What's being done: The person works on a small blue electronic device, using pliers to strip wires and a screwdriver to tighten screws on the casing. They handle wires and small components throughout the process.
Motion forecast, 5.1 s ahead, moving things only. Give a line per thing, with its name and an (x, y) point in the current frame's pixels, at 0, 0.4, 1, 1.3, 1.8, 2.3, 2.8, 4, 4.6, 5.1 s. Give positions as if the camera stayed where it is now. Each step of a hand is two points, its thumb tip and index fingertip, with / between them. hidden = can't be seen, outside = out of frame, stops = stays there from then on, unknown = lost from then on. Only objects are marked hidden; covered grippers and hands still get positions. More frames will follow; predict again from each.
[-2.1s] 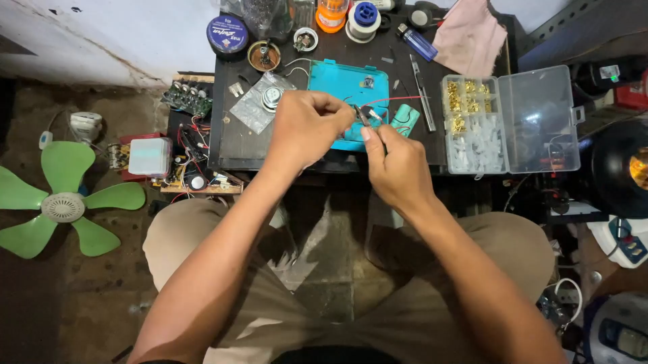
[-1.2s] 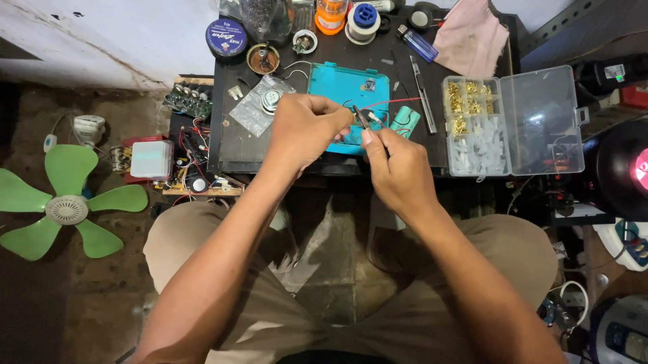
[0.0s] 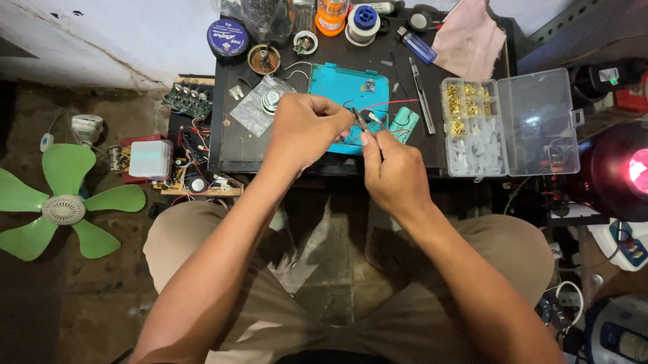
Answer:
needle-nose pliers with black and red handles: (371, 134) (384, 146) (389, 101) (381, 92) (390, 87) (390, 87) (395, 79) (404, 90) (407, 113) (398, 127)
thin red wire: (388, 102) (348, 100) (353, 99) (354, 97) (359, 96) (356, 100) (354, 102) (332, 98) stops
left hand: (343, 122)/(350, 125) (329, 101)/(332, 107) (337, 91)/(343, 91) (347, 90)/(353, 93) (352, 99)/(362, 90) (364, 113)/(371, 96) (358, 108)/(367, 96) (365, 100)/(369, 93) (363, 96)/(367, 95) (361, 96)/(369, 93)
right hand: (366, 138)/(371, 151) (371, 150)/(376, 156) (376, 106)/(373, 100) (365, 104)/(364, 97) (366, 101)/(366, 96) (366, 100)/(370, 94) (370, 96)/(373, 87) (382, 96)/(382, 95) (400, 111)/(395, 116) (391, 129)/(396, 128)

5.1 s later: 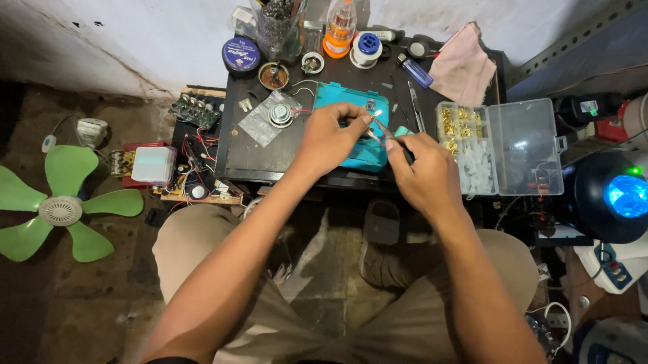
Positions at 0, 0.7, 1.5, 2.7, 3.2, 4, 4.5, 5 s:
needle-nose pliers with black and red handles: (396, 144) (391, 141) (391, 142) (388, 142) (389, 141) (417, 136) (409, 134) (392, 141)
right hand: (390, 145)/(394, 145) (384, 140)/(398, 154) (382, 140)/(392, 150) (378, 140)/(391, 149) (382, 139)/(389, 148) (402, 137)/(402, 134) (393, 133)/(388, 121) (377, 139)/(375, 116)

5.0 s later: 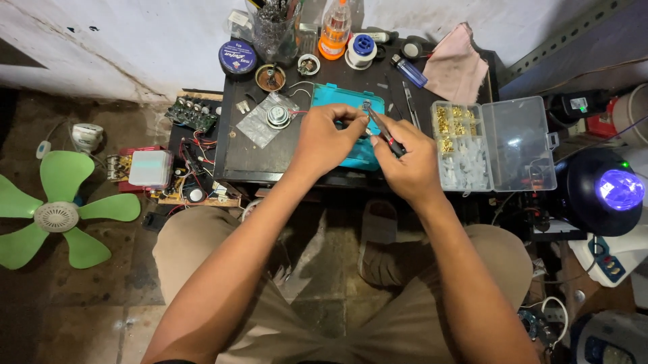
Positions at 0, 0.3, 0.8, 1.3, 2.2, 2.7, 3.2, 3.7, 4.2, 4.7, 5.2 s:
needle-nose pliers with black and red handles: (389, 139) (388, 141) (388, 138) (390, 133) (387, 130) (393, 126) (391, 128) (393, 128) (394, 123) (394, 117) (422, 85)
left hand: (359, 117)/(368, 113) (362, 118)/(368, 115) (363, 120)/(370, 118) (365, 122)/(371, 121) (365, 121)/(371, 118) (363, 119)/(371, 117) (365, 121)/(372, 116) (362, 117)/(371, 116) (365, 118)/(374, 114) (369, 126)/(379, 125) (369, 121)/(374, 122)
right hand: (374, 137)/(371, 115) (373, 137)/(371, 115) (373, 137)/(376, 117) (374, 135)/(380, 118) (376, 135)/(380, 122) (379, 131)/(379, 116) (378, 132)/(377, 121) (380, 123)/(376, 115) (376, 122)/(378, 114) (380, 122)/(376, 122) (420, 84)/(409, 91)

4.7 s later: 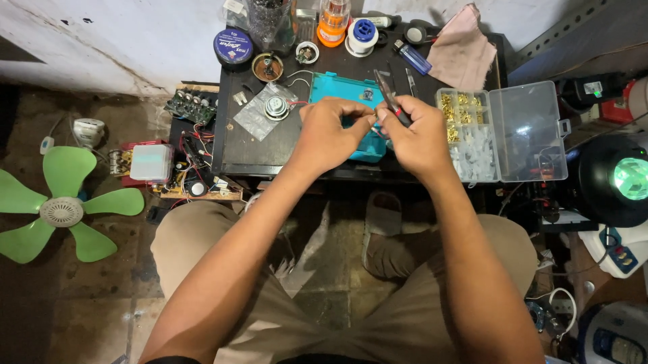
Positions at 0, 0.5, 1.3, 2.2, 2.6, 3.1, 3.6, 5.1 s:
needle-nose pliers with black and red handles: (395, 106) (424, 72) (467, 44) (468, 59) stops
thin red wire: (334, 110) (329, 107) (327, 99) (336, 105) (342, 105) (345, 108) (345, 108) (338, 114)
small white wire connector: hidden (371, 126) (371, 126) (383, 116) (387, 113) (382, 117) (381, 118) (375, 123)
left hand: (369, 117)/(379, 115) (369, 112)/(374, 113) (350, 100)/(360, 95) (360, 111)/(366, 105) (373, 111)/(381, 118) (372, 115)/(381, 129) (371, 116)/(377, 132) (370, 129)/(371, 137)
right hand: (380, 112)/(376, 113) (422, 71)/(411, 78) (440, 48)/(440, 41) (385, 119)/(386, 112) (392, 113)/(392, 107) (387, 117)/(388, 113) (387, 117)/(387, 113) (377, 125)/(378, 123)

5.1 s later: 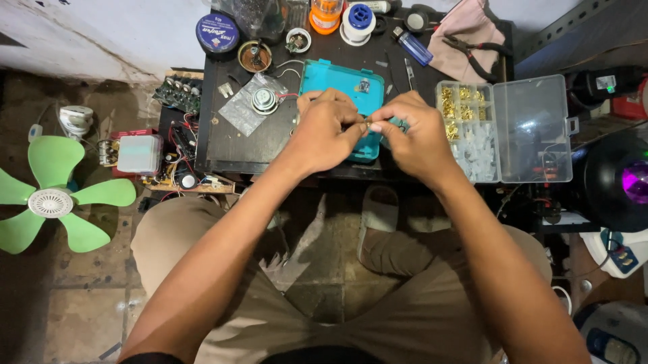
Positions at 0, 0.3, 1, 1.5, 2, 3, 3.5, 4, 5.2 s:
thin red wire: (328, 111) (327, 107) (327, 111) (336, 115) (334, 116) (340, 117) (340, 117) (345, 115) (342, 120)
left hand: (363, 127)/(364, 136) (356, 114)/(363, 121) (356, 119)/(359, 119) (350, 104)/(354, 103) (359, 118)/(359, 117) (302, 61)/(311, 56) (303, 63)/(310, 60) (346, 98)/(353, 98) (323, 128)/(327, 124)
right hand: (370, 124)/(371, 121) (380, 113)/(378, 110) (379, 120)/(381, 113) (378, 119)/(381, 112) (379, 120)/(380, 112) (448, 67)/(427, 77) (435, 78)/(425, 83) (387, 119)/(387, 106) (399, 101)/(389, 116)

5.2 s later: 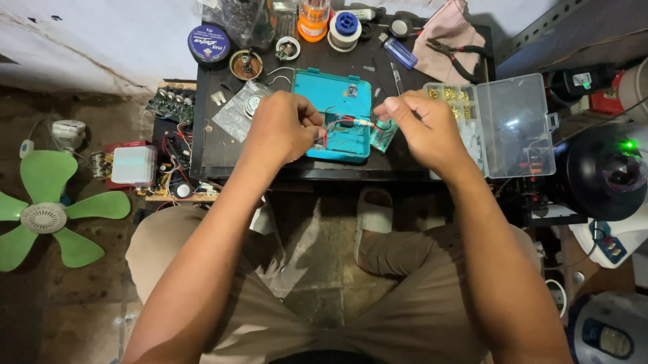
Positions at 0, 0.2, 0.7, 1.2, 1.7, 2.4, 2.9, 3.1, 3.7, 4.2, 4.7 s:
thin red wire: (333, 123) (333, 126) (334, 128) (334, 129) (333, 130) (333, 130) (335, 118) (333, 112) (327, 98) (322, 101) (318, 112)
left hand: (315, 132)/(319, 127) (315, 133)/(318, 129) (315, 134)/(318, 129) (314, 132)/(319, 130) (313, 133)/(320, 131) (314, 132)/(320, 130) (326, 132)/(333, 132) (326, 124)/(333, 119) (301, 82)/(315, 67) (302, 92)/(306, 72) (293, 106)/(299, 98)
right hand: (387, 102)/(378, 117) (387, 101)/(379, 118) (374, 119)/(372, 122) (377, 113)/(373, 124) (371, 130)/(372, 125) (369, 139)/(368, 132) (372, 128)/(371, 122) stops

